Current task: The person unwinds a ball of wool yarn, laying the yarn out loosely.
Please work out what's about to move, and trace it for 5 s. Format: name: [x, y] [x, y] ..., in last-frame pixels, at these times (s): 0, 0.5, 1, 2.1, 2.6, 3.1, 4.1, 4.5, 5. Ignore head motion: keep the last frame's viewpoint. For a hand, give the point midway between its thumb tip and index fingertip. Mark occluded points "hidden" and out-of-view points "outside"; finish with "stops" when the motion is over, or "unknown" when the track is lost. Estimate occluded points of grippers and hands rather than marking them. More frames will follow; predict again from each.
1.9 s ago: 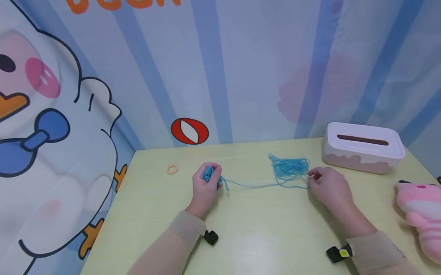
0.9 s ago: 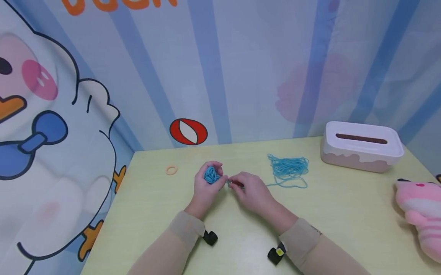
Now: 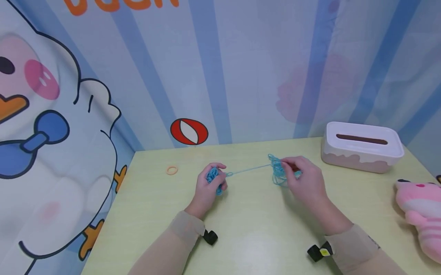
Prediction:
right hand: [277, 161] [304, 162] [304, 175] [240, 171] [275, 162] [306, 163] [298, 168] [237, 177] [235, 174]

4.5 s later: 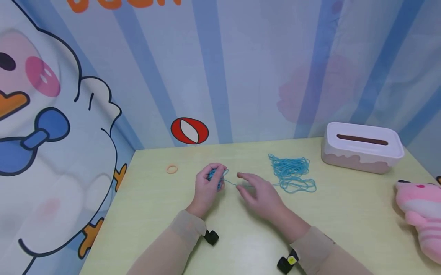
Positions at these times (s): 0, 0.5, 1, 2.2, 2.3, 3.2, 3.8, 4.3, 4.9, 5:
right hand: [237, 177] [235, 174] [259, 163] [306, 167] [304, 171] [240, 169] [237, 172] [265, 166] [296, 160] [302, 160]

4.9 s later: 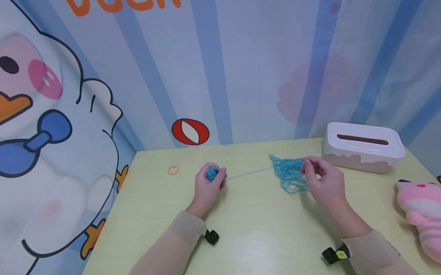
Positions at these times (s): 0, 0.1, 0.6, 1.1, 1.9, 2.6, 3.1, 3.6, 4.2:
right hand: [296, 160] [303, 160] [305, 168] [298, 167] [232, 175] [265, 169] [285, 168] [298, 167] [306, 168]

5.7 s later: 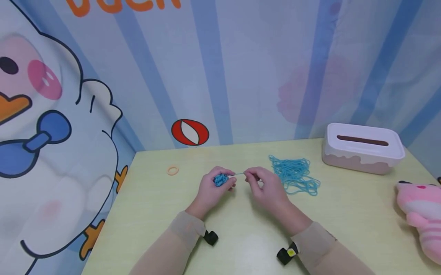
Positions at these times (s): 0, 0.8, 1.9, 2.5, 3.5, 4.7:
blue wool yarn ball: [220, 180] [218, 179] [217, 177] [212, 175] [219, 177] [213, 175]
left hand: [234, 173] [230, 174] [229, 169] [223, 167] [230, 169] [225, 167]
right hand: [243, 171] [277, 168] [300, 167] [309, 168] [247, 167] [284, 164]

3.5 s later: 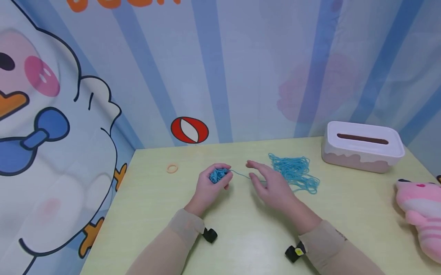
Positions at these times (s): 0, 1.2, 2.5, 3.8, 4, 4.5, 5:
blue wool yarn ball: [218, 176] [213, 173] [213, 173] [212, 173] [211, 173] [211, 172] [208, 172]
left hand: [230, 168] [224, 166] [224, 166] [223, 167] [221, 164] [223, 165] [219, 162]
right hand: [247, 165] [284, 162] [296, 168] [254, 172] [266, 169] [293, 166] [309, 169]

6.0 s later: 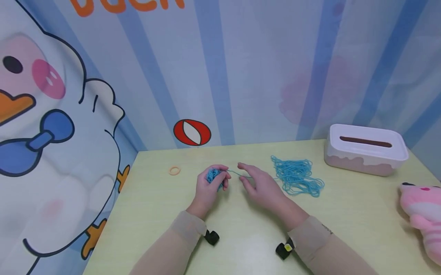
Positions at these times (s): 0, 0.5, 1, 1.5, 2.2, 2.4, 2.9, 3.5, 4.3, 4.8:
left hand: [226, 168] [225, 167] [222, 166] [222, 167] [217, 165] [221, 166] [223, 166] [225, 168] [223, 169] [220, 165]
right hand: [237, 168] [234, 171] [259, 173] [289, 174] [309, 174] [306, 176] [280, 169] [234, 179] [280, 174] [308, 172]

